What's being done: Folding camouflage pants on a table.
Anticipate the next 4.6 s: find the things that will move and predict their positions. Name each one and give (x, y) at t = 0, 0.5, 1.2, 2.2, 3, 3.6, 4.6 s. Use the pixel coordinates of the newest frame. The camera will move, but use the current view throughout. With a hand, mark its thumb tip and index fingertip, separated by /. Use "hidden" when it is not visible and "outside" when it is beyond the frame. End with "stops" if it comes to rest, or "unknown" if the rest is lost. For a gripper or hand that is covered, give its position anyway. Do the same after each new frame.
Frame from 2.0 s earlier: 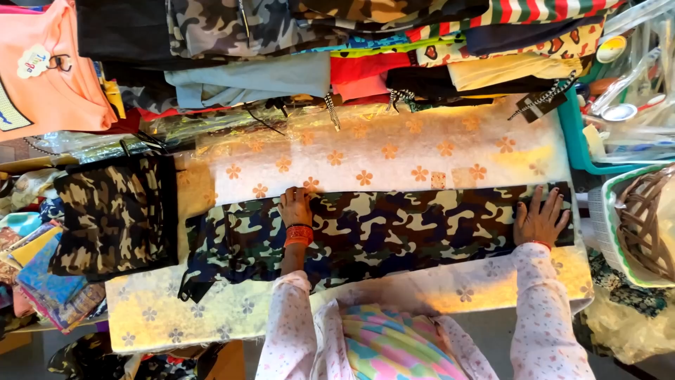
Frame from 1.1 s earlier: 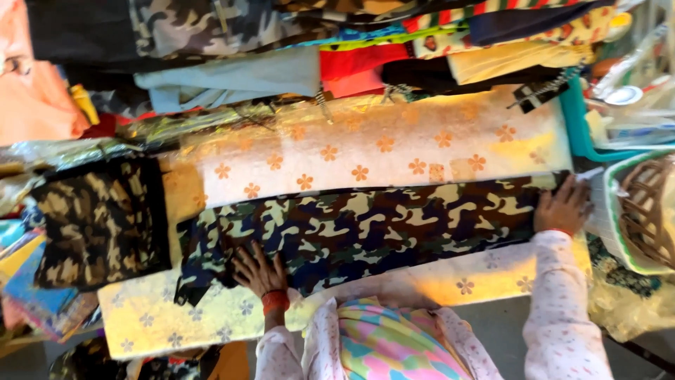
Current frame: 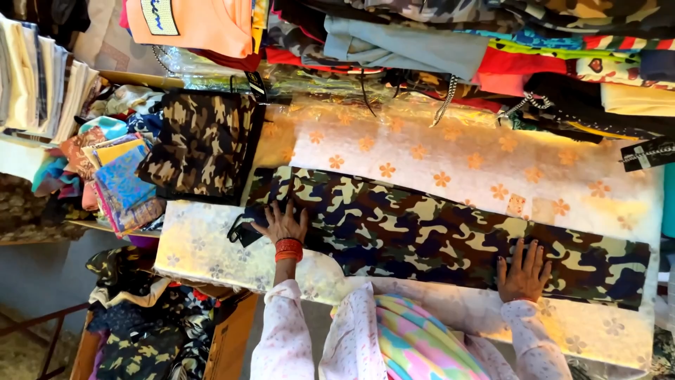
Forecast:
green camouflage pants: (432, 236) (432, 236) (432, 236) (432, 240) (445, 228) (441, 230) (440, 243)
left hand: (304, 212)/(289, 198) (312, 204)/(300, 183) (323, 200)/(319, 178) (282, 194)/(281, 188) (258, 187)/(261, 171) (267, 212)/(277, 209) (406, 262)/(413, 240)
right hand: (500, 258)/(523, 238) (598, 281)/(638, 279) (586, 256)/(598, 253) (615, 244)/(607, 233) outside/(669, 235) (654, 278)/(649, 270) (435, 266)/(445, 237)

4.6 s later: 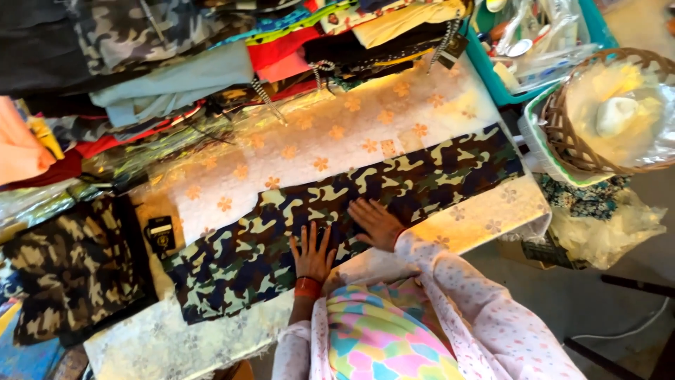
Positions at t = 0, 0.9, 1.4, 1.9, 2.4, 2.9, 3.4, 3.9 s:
left hand: (334, 248)/(328, 226) (333, 273)/(332, 248) (315, 248)/(319, 233) (309, 221)/(289, 200) (250, 272)/(222, 274) (264, 246)/(236, 238) (226, 256)/(205, 246) (232, 249)/(218, 236)
right hand: (355, 238)/(349, 209) (490, 137)/(498, 133) (500, 144)/(513, 135) (485, 159)/(508, 144) (484, 150)/(507, 138) (431, 173)/(451, 149) (490, 169)/(513, 154) (488, 169)/(512, 153)

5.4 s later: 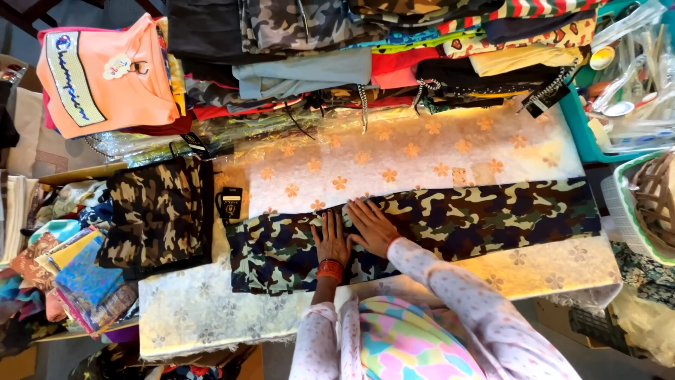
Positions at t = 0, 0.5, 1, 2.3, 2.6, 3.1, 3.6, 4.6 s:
green camouflage pants: (411, 227) (411, 227) (411, 227) (400, 232) (400, 232) (348, 247) (335, 251) (319, 250)
left hand: (352, 235)/(337, 212) (346, 227)/(338, 210) (347, 237)/(331, 213) (355, 227)/(344, 208) (354, 220)/(343, 211) (318, 204)/(331, 209) (319, 216)/(319, 210) (254, 244)/(227, 252)
right hand: (349, 236)/(347, 206) (346, 226)/(342, 200) (341, 230)/(339, 201) (559, 215)/(589, 216) (564, 207)/(587, 207) (348, 235)/(350, 224) (355, 233)/(355, 219) (382, 234)/(386, 209)

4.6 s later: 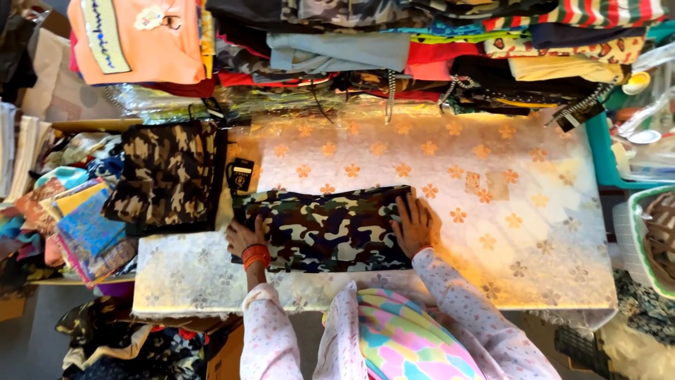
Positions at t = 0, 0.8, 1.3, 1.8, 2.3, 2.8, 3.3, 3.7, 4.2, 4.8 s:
green camouflage pants: (327, 229) (387, 223) (413, 218) (413, 218) (413, 218) (407, 218) (404, 226) (372, 221) (364, 222) (360, 226)
left hand: (260, 216)/(233, 220) (328, 214)/(292, 213) (393, 217)/(382, 192) (346, 214)/(332, 195) (348, 212)/(334, 193) (396, 217)/(376, 195) (400, 227)/(419, 224) (381, 248)/(396, 247) (371, 265)/(374, 272) (359, 233)/(348, 212)
right hand: (392, 222)/(399, 197) (467, 217)/(481, 207) (412, 224)/(425, 197) (484, 199)/(507, 180) (488, 198)/(511, 182) (491, 215)/(508, 207) (478, 207)/(482, 195) (334, 222)/(342, 205) (333, 240)/(332, 220) (371, 262)/(368, 236)

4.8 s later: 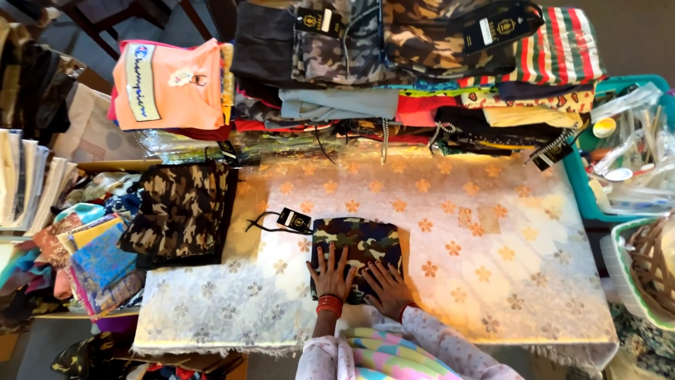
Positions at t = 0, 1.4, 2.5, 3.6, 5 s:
left hand: (354, 266)/(345, 246) (340, 242)/(327, 225) (292, 222)/(275, 222) (268, 215)/(263, 214) (295, 214)/(278, 224)
right hand: (366, 295)/(363, 269) (369, 245)/(372, 221) (416, 294)/(441, 288) (317, 268)/(318, 240) (382, 296)/(385, 276)

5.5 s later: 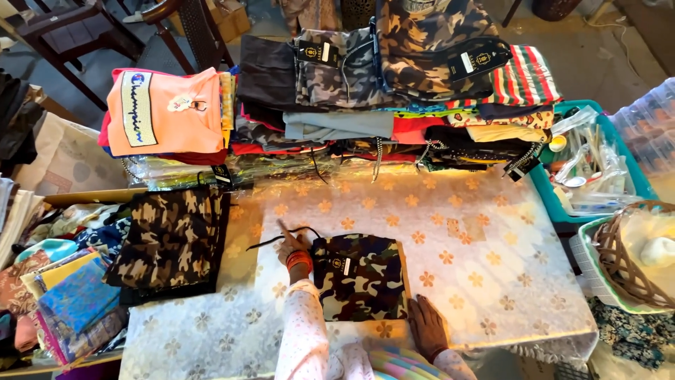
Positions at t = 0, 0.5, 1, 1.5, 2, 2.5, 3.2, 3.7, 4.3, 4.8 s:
green camouflage pants: (359, 278) (359, 278) (359, 278) (359, 278) (359, 278) (359, 278) (363, 291) (356, 285) (300, 272) (164, 238)
left hand: (301, 233)/(276, 223) (291, 243)/(288, 245) (344, 273)/(352, 265) (323, 240)/(318, 227) (332, 238)/(333, 234) (346, 273)/(351, 261) (333, 262)/(307, 274) (329, 264)/(312, 272) (280, 273)/(274, 267) (162, 260)/(152, 268)
right hand: (411, 319)/(413, 298) (411, 320)/(414, 298) (412, 321)/(413, 301) (413, 321)/(415, 300) (413, 321)/(415, 300) (413, 315)/(415, 294) (395, 293)/(406, 274) (388, 288)/(401, 270) (346, 254)/(344, 236) (193, 196)/(178, 177)

